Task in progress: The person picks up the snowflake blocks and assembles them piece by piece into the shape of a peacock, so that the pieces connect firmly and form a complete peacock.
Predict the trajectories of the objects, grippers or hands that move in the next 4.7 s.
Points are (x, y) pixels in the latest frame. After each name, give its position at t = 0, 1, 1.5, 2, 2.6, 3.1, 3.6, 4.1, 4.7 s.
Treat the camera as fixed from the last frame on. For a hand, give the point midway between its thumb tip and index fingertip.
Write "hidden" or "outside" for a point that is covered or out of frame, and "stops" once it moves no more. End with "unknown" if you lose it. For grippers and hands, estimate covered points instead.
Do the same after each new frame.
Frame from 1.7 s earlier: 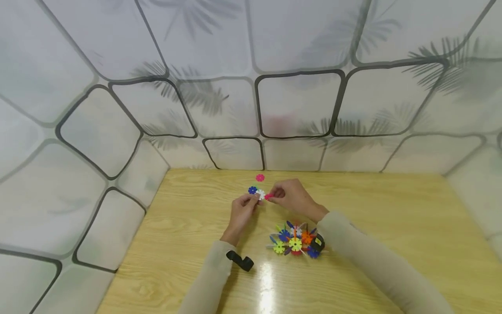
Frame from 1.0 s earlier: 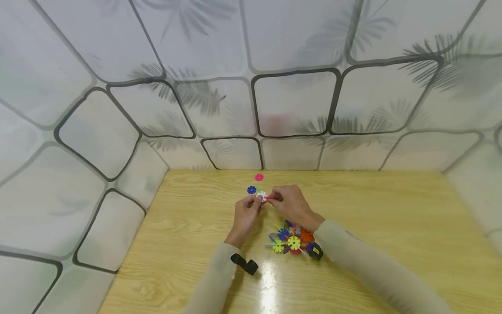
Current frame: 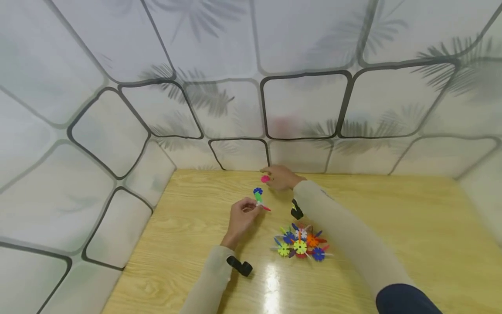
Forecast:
pink snowflake block: (266, 208) (271, 196) (276, 192) (277, 194) (275, 190) (268, 200) (269, 213) (270, 217) (271, 223)
pink snowflake block: (265, 179) (279, 194) (277, 202) (276, 204) (273, 200) (260, 208) (260, 218) (259, 218) hidden
blue snowflake block: (258, 191) (258, 191) (258, 191) (258, 191) (258, 191) (258, 191) (258, 191) (263, 196) (269, 206)
joined white and green snowflake blocks: (259, 201) (262, 198) (266, 196) (268, 197) (265, 196) (259, 200) (262, 208) (263, 211) (266, 215)
left hand: (261, 207) (264, 202) (268, 199) (271, 202) (270, 201) (258, 204) (260, 211) (261, 212) (264, 216)
right hand: (264, 177) (281, 197) (279, 206) (277, 208) (274, 205) (280, 192) (258, 191) (265, 194) (270, 201)

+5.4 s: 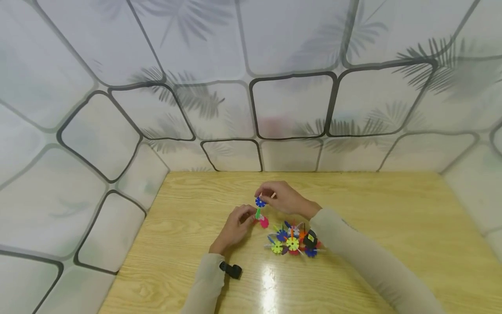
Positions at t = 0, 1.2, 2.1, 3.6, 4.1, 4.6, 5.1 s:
right hand: (258, 199) (257, 212) (258, 214) (265, 203) (265, 199) (266, 203) (265, 206)

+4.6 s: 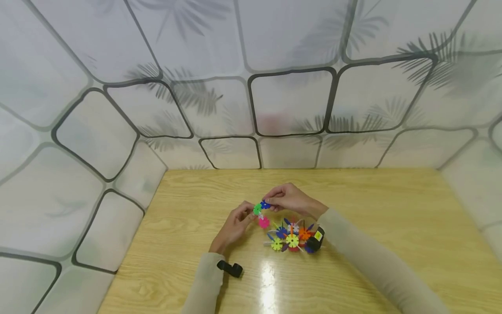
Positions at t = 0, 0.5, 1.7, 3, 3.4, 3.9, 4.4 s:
pink snowflake block: (264, 223) (263, 224) (264, 221) (266, 228) (266, 227) (275, 226) (275, 227)
blue snowflake block: (265, 205) (265, 206) (267, 207) (267, 214) (267, 212) (277, 210) (276, 211)
joined white and green snowflake blocks: (258, 211) (259, 212) (259, 212) (262, 221) (262, 220) (273, 219) (273, 220)
left hand: (258, 212) (258, 212) (255, 209) (260, 219) (261, 217) (270, 216) (270, 217)
right hand: (265, 200) (264, 203) (268, 202) (293, 219) (292, 220) (286, 220) (294, 225)

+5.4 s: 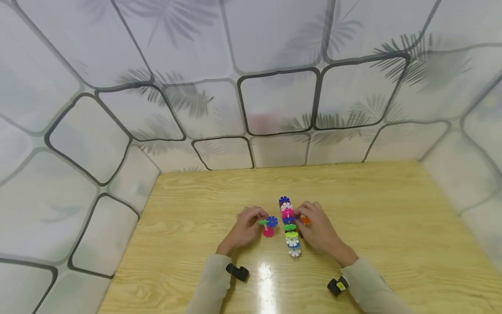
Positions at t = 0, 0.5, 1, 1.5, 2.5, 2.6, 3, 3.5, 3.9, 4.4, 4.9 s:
pink snowflake block: (268, 232) (272, 234) (271, 236) (274, 239) (277, 237) (277, 237) (275, 237) (274, 237) (274, 237) (274, 237) (283, 242)
blue snowflake block: (272, 222) (275, 222) (276, 224) (277, 225) (280, 225) (280, 226) (280, 225) (281, 226) stops
joined white and green snowflake blocks: (264, 224) (268, 225) (269, 227) (270, 228) (273, 227) (273, 227) (272, 227) (273, 228) (273, 228) (273, 228) (279, 232)
left hand: (266, 220) (270, 222) (269, 225) (266, 223) (273, 227) (274, 227) (274, 226) (263, 204) (276, 194) (276, 193) (262, 199)
right hand: (293, 219) (294, 220) (293, 220) (294, 220) (295, 221) (295, 221) (294, 222) (313, 227) (307, 239) (307, 235) (322, 219)

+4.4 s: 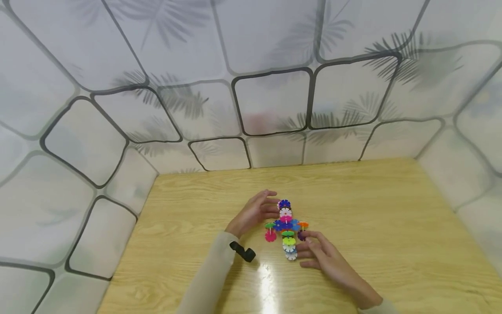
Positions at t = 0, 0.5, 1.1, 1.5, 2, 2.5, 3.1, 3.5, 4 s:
pink snowflake block: (271, 236) (279, 241) (290, 235) (291, 234) (291, 235) (295, 237) (295, 237) (295, 237) (296, 232)
pink snowflake block: hidden (271, 233) (280, 234) (280, 233) (280, 234) (285, 236) stops
blue snowflake block: (278, 225) (281, 225) (285, 223) (284, 219) (285, 220) stops
joined white and green snowflake blocks: (270, 228) (276, 232) (285, 230) (285, 229) (285, 228) (290, 230) stops
large multicolored snowflake block assembly: (287, 229) (289, 220) (285, 213) stops
left hand: (272, 192) (259, 199) (253, 211) (252, 209) (256, 212) (263, 221) (261, 214) (261, 207) (260, 209)
right hand: (304, 234) (318, 218) (312, 192) (314, 201) (315, 210) (315, 206) (317, 213) (315, 206) (313, 194)

